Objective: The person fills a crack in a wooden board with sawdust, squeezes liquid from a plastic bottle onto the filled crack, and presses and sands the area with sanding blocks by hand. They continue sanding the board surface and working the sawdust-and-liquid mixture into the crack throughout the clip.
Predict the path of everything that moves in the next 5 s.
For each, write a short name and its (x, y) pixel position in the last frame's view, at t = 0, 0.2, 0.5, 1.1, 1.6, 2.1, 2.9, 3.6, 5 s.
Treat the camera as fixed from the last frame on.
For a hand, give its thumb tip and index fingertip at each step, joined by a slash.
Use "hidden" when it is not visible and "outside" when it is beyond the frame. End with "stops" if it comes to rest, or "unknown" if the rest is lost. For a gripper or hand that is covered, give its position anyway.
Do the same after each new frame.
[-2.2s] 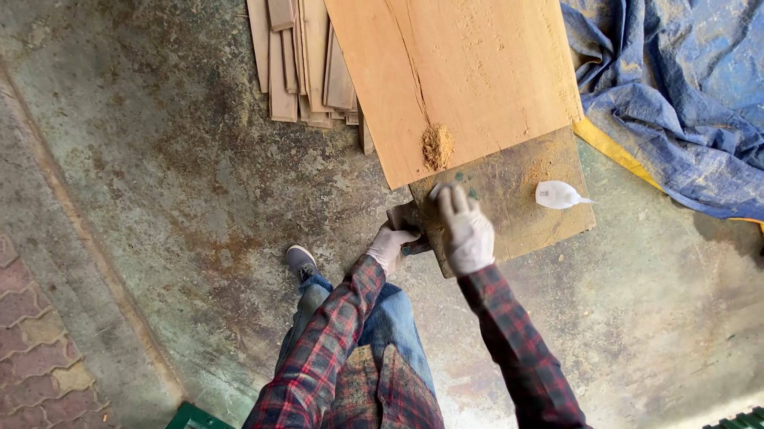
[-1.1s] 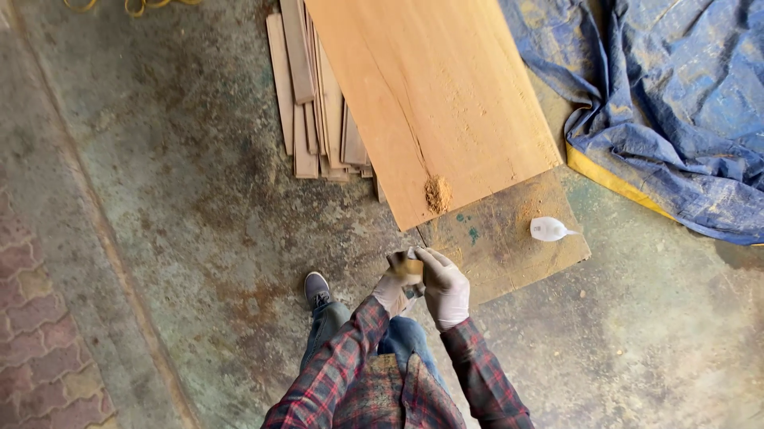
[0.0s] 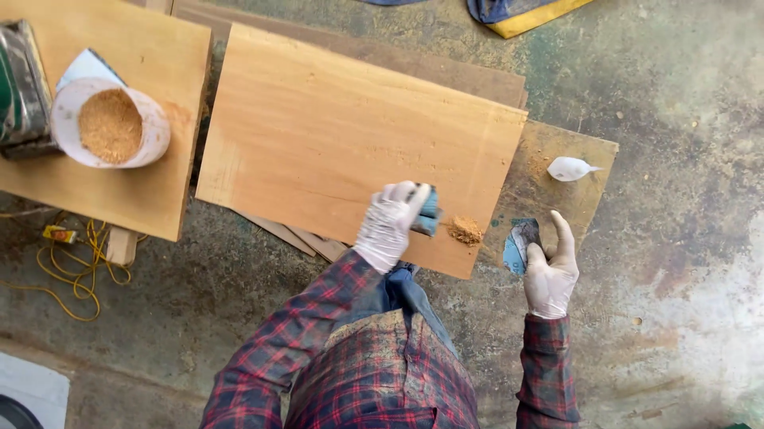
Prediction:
wooden sanding block with blue sandpaper: (423, 210) (326, 165) (320, 164) (323, 158) (312, 158) (316, 164) (252, 247) (281, 258) (257, 243)
folded blue and dark sandpaper piece: (522, 245) (505, 241) (503, 242) (513, 245) (426, 211) (381, 197) (360, 210) (330, 212) (324, 202)
left hand: (407, 211)/(423, 183) (319, 176)/(327, 143) (314, 183)/(321, 141) (319, 176)/(318, 133) (311, 178)/(308, 134) (305, 183)/(307, 138) (249, 248)/(254, 245) (282, 253)/(287, 252) (265, 248)/(251, 223)
right hand: (531, 246)/(550, 214) (516, 241)/(538, 216) (516, 245)/(528, 225) (506, 256)/(518, 248) (425, 226)/(432, 210) (387, 213)/(388, 197) (364, 223)/(364, 205) (331, 224)/(327, 204) (335, 215)/(325, 192)

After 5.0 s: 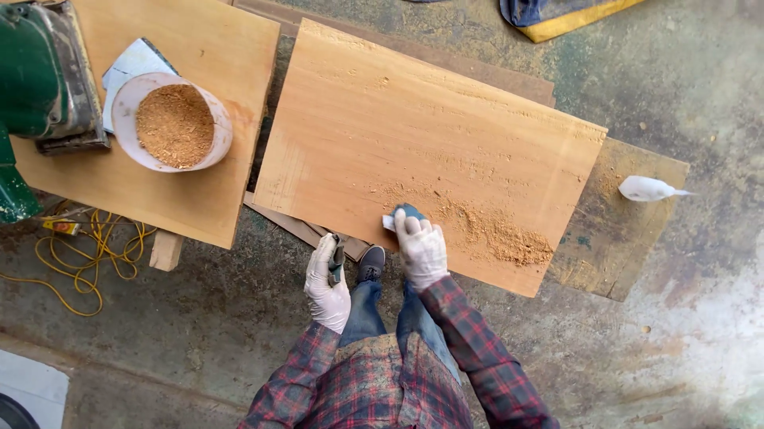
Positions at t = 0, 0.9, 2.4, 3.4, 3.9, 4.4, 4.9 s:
wooden sanding block with blue sandpaper: (334, 259) (245, 210) (555, 263) (549, 259) (541, 266) (527, 235) (547, 248)
folded blue and dark sandpaper piece: (401, 218) (491, 310) (559, 237) stops
left hand: (341, 263)/(331, 239) (247, 203)/(243, 204) (537, 265)/(549, 237) (545, 266)/(562, 246) (544, 275)/(561, 256) (546, 259)/(545, 230) (546, 258)/(562, 242)
right hand: (410, 230)/(404, 208) (493, 309)/(491, 299) (559, 240)/(549, 243) (565, 240)/(555, 241) (562, 239)/(551, 239) stops

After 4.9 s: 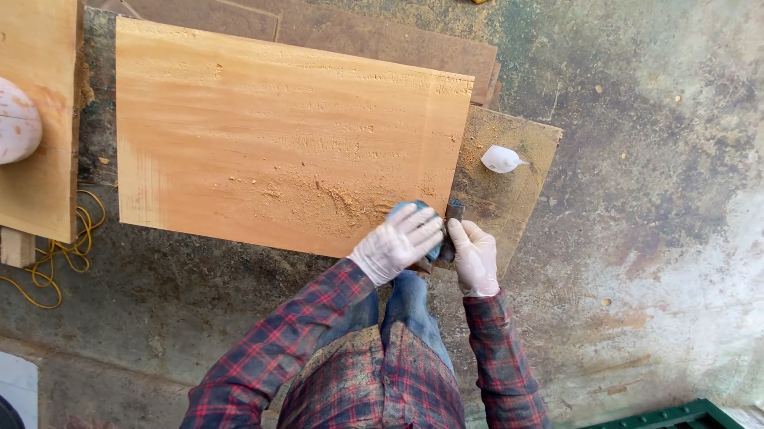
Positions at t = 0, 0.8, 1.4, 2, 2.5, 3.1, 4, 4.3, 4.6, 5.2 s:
wooden sanding block with blue sandpaper: (418, 235) (313, 203) (401, 224) (419, 239) (416, 245) (426, 236) (417, 230) (404, 259) (420, 252) (412, 244)
left hand: (417, 246)/(433, 227) (315, 219)/(309, 185) (397, 234)/(405, 200) (413, 249)/(428, 220) (413, 252)/(424, 224) (411, 250)/(428, 211) (409, 254)/(407, 205) (401, 273)/(407, 234) (414, 266)/(425, 226) (402, 251)/(420, 220)

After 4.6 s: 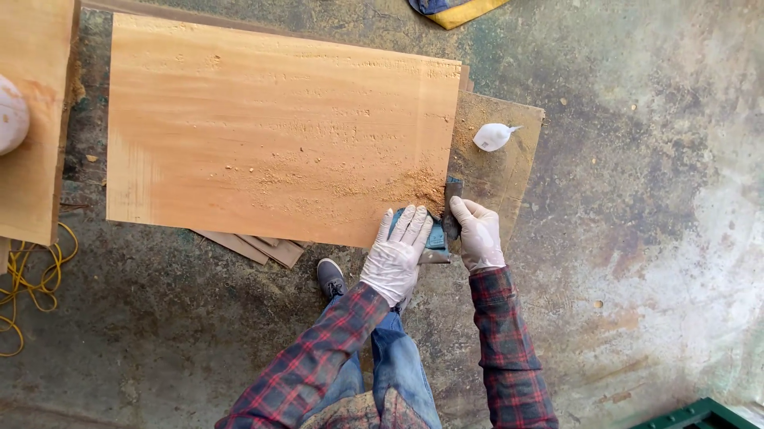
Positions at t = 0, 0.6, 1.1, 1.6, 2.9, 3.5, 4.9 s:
wooden sanding block with blue sandpaper: (426, 237) (418, 227) (430, 213) (420, 210) (430, 226) (360, 194) (436, 175)
left hand: (421, 253)/(429, 210) (409, 235)/(424, 202) (422, 229)/(435, 197) (426, 225)/(434, 192) (428, 233)/(438, 199) (375, 204)/(346, 169) (439, 194)/(440, 157)

